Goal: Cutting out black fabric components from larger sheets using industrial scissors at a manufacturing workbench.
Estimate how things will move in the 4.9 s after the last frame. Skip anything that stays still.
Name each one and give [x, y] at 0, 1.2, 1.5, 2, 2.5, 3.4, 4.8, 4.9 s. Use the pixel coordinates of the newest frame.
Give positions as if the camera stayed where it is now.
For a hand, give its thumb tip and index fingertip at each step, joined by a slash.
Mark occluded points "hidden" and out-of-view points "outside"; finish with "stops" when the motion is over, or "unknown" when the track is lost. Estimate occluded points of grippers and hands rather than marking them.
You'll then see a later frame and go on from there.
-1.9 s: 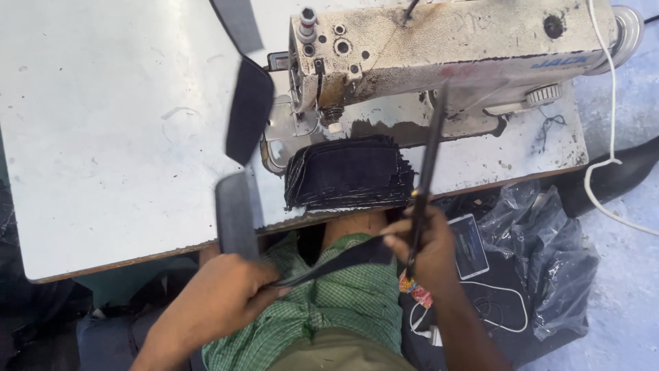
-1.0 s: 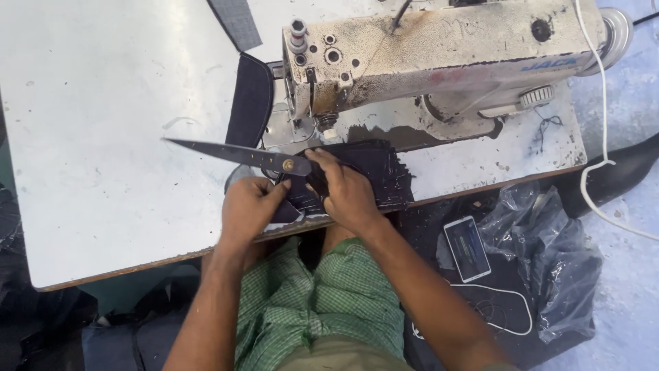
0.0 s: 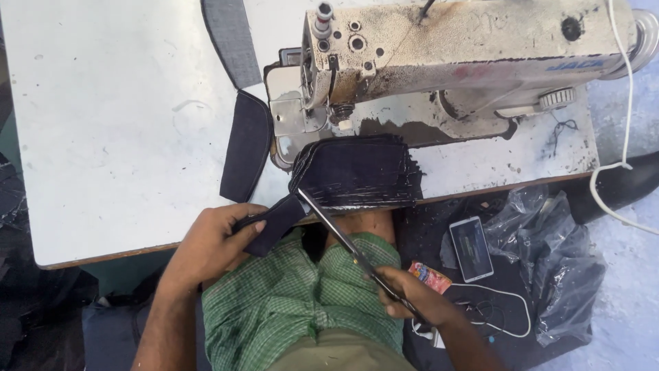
large black tailor scissors: [358, 259] [410, 185] [455, 150] [422, 147] [298, 149] [360, 269] [343, 229] [368, 222]
dark curved fabric piece: [273, 225] [318, 237] [359, 170] [354, 163] [359, 158] stops
dark curved fabric piece: [247, 144] [256, 158] [280, 169] [271, 159] [278, 180] [263, 204] [312, 262] [323, 262]
dark curved fabric piece: [231, 41] [251, 42] [261, 85] [260, 82] [260, 82] [260, 82] [254, 140] [223, 174]
dark curved fabric piece: hidden hidden outside outside outside outside [249, 33] [230, 61]
left hand: [264, 225]/[269, 215] [271, 255]/[264, 247] [315, 201]/[298, 212] [304, 170]/[286, 192] [292, 205]/[276, 205] [272, 211]/[264, 211] [262, 207]/[267, 200] [261, 238]/[248, 232]
right hand: [384, 311]/[365, 277] [366, 236]/[387, 206] [410, 164]/[447, 148] [405, 159]/[437, 153] [329, 172]/[326, 138] [383, 323]/[363, 288] [334, 283]/[345, 245] [357, 276]/[371, 239]

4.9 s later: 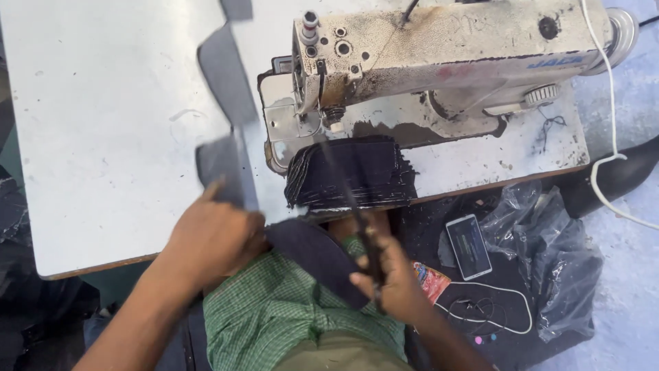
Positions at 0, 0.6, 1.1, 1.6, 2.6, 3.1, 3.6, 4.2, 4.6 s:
large black tailor scissors: [362, 227] [379, 148] [309, 158] [317, 151] [364, 269] [347, 256] [356, 214] [417, 196] [425, 199]
dark curved fabric piece: [317, 260] [349, 168] [343, 165] [338, 167] stops
dark curved fabric piece: [221, 170] [258, 176] [270, 169] [280, 205] [276, 214] [265, 223] [305, 259] [333, 240] [333, 255]
dark curved fabric piece: [227, 74] [253, 101] [253, 101] [253, 101] [253, 101] [253, 101] [265, 146] [269, 156] [275, 168]
dark curved fabric piece: [237, 8] [256, 23] [256, 23] [256, 23] [256, 23] [256, 23] [259, 59] [261, 67] [265, 80]
left hand: [259, 243]/[246, 239] [304, 178]/[292, 196] [296, 173]/[285, 194] [273, 208]/[269, 206] [270, 210]/[268, 208] [263, 223]/[261, 222] [279, 274]/[284, 255] [327, 263]/[307, 185] [302, 256]/[298, 229]
right hand: [354, 279]/[366, 243] [406, 168]/[407, 138] [354, 171]/[337, 144] [334, 176]/[342, 143] [371, 306]/[359, 275] [363, 303]/[358, 273] [338, 268]/[350, 230] [384, 253]/[403, 212] [390, 277]/[397, 228]

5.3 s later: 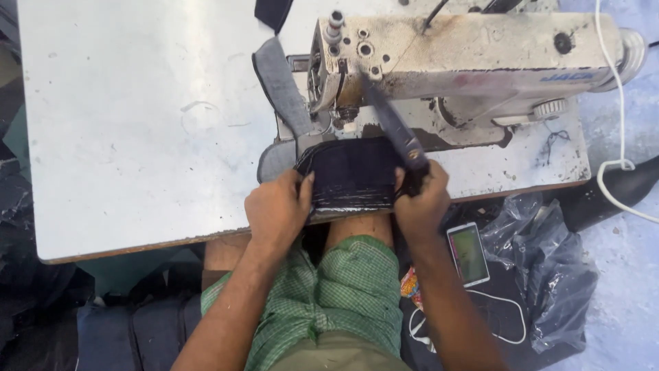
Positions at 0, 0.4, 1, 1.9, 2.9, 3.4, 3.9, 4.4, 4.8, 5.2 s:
large black tailor scissors: [413, 155] [311, 156] [324, 152] [373, 270] [338, 216] [437, 162] [381, 148] [293, 138] [316, 144] [351, 276]
dark curved fabric piece: [353, 167] [366, 163] [370, 164] [370, 164] [370, 164] [370, 164] hidden hidden hidden hidden
dark curved fabric piece: [276, 162] [275, 164] [285, 211] [287, 227] [329, 261] [376, 199] [369, 166] [373, 162] stops
dark curved fabric piece: [280, 88] [279, 88] [254, 125] [267, 150] [279, 145] [280, 184] [280, 166] [279, 188] [269, 218] [266, 221]
dark curved fabric piece: [273, 12] [275, 27] [261, 44] [274, 61] [281, 53] [284, 97] [276, 96] [276, 96] [250, 152] [247, 150]
dark curved fabric piece: hidden hidden hidden hidden hidden [282, 33] [273, 29] [273, 29] [243, 49] [239, 59]
left hand: [310, 175]/[296, 185] [302, 172]/[286, 187] [278, 214]/[273, 210] [277, 219]/[277, 211] [304, 274]/[312, 260] [311, 239]/[301, 232] [309, 168]/[292, 188] [295, 204]/[285, 205] [269, 223]/[261, 226] [266, 226]/[263, 226]
right hand: [400, 170]/[428, 159] [323, 178]/[337, 152] [329, 185]/[347, 154] [397, 325]/[378, 289] [326, 270]/[335, 222] [398, 190]/[430, 171] [386, 163]/[406, 138] [317, 165]/[329, 140] [324, 182]/[341, 146] [371, 331]/[356, 296]

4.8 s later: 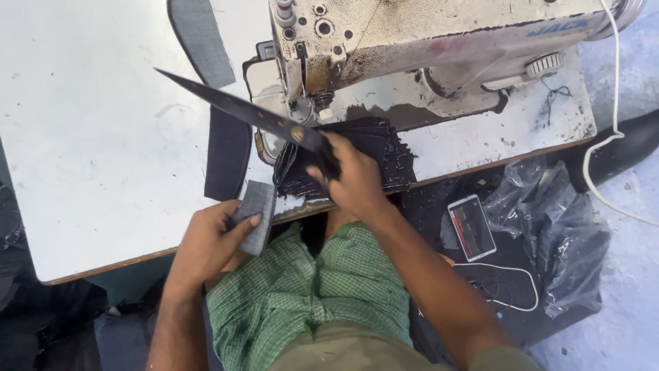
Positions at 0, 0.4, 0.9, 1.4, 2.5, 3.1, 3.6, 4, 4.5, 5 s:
large black tailor scissors: [297, 133] [351, 263] [340, 239] [355, 233] [295, 159] [298, 154] [352, 257] [355, 236] [403, 201] [387, 116]
dark curved fabric piece: [254, 214] [251, 218] [253, 236] [289, 254] [343, 144] [341, 151] [341, 151] [341, 151] [341, 151] hidden
dark curved fabric piece: [227, 149] [226, 147] [216, 144] [224, 138] [263, 176] [258, 217] [260, 217] [270, 241] [311, 242] [337, 152]
dark curved fabric piece: [203, 41] [202, 52] [198, 43] [197, 47] [222, 101] [206, 157] [205, 147] [202, 144] [206, 163] [249, 169]
dark curved fabric piece: hidden hidden hidden hidden [190, 11] [168, 44] [179, 44] [171, 40] [172, 67] [204, 104]
left hand: [257, 220]/[251, 223] [254, 223]/[252, 222] [247, 253]/[258, 243] [243, 208]/[243, 204] [286, 168]/[280, 184] [261, 218]/[259, 211] [262, 223]/[259, 223] [268, 261]/[274, 255] [253, 234]/[235, 231] [295, 168]/[286, 189]
right hand: [309, 171]/[323, 132] [373, 317]/[358, 283] [349, 292]/[351, 261] [339, 294]/[346, 238] [333, 168]/[316, 139] [313, 182]/[322, 146] [373, 313]/[361, 275] [354, 288]/[357, 251] [383, 263]/[391, 222] [386, 134]/[410, 113]

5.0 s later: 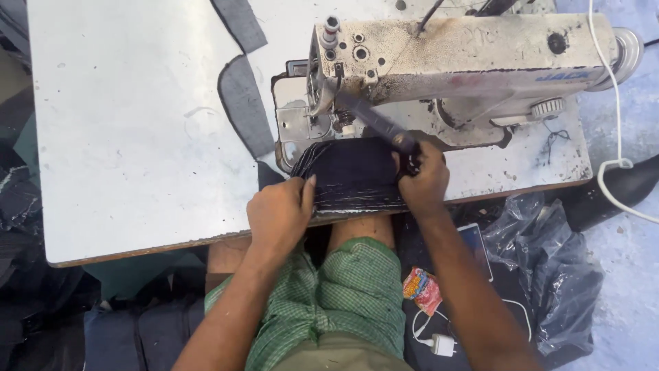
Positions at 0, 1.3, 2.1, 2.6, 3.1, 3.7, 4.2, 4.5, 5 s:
large black tailor scissors: [399, 139] [358, 271] [362, 236] [424, 206] [429, 131] [344, 173] [304, 149] [348, 226] [345, 260]
dark curved fabric piece: [270, 175] [278, 199] [301, 235] [326, 248] [365, 164] stops
dark curved fabric piece: [245, 105] [245, 105] [255, 109] [262, 153] [283, 176] [291, 204] [271, 212] [273, 213] [272, 219]
dark curved fabric piece: [239, 23] [239, 23] [251, 36] [264, 52] [276, 114] stops
dark curved fabric piece: hidden hidden hidden hidden [277, 19] [265, 32] stops
left hand: [313, 178]/[302, 198] [276, 210]/[272, 205] [285, 252]/[301, 235] [265, 248]/[269, 238] [326, 176]/[314, 184] [303, 169]/[288, 178] [277, 217]/[263, 180] [276, 217]/[265, 180] [274, 224]/[262, 186]
right hand: [397, 155]/[421, 139] [374, 325]/[363, 284] [340, 282]/[355, 235] [374, 265]/[403, 219] [402, 154]/[433, 143] [347, 183]/[364, 160] [319, 182]/[332, 147] [354, 286]/[352, 241] [361, 310]/[354, 286]

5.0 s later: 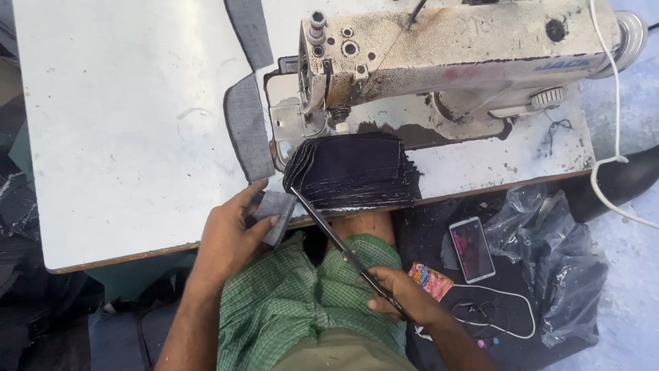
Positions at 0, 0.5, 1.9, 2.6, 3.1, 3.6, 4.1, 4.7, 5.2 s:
large black tailor scissors: [349, 255] [341, 216] [375, 149] [318, 142] [325, 143] [354, 269] [352, 241] [452, 169] [391, 148]
dark curved fabric piece: [272, 215] [297, 236] [352, 165] [362, 156] [361, 153] [361, 153] [361, 153] [361, 153] hidden
dark curved fabric piece: [248, 128] [267, 123] [268, 160] [282, 180] [278, 215] [274, 218] [283, 240] [360, 214] [352, 162]
dark curved fabric piece: [249, 31] [257, 30] [262, 82] [265, 80] [236, 144] [236, 140] [240, 138] [261, 183] [268, 158]
dark curved fabric piece: hidden hidden outside [268, 10] [238, 34] [238, 38] [239, 34] [273, 93] [270, 77]
left hand: [275, 220]/[262, 182] [298, 264]/[307, 245] [307, 168]/[296, 188] [299, 154]/[282, 183] [266, 219]/[262, 212] [261, 221]/[264, 211] [269, 251]/[274, 243] [307, 241]/[290, 248] [310, 168]/[295, 189]
right hand: [365, 305]/[358, 281] [323, 262]/[334, 230] [402, 162]/[399, 130] [331, 164]/[341, 134] [336, 176]/[350, 139] [373, 319]/[356, 287] [353, 293]/[356, 252] [407, 202]/[435, 180] [398, 158]/[410, 131]

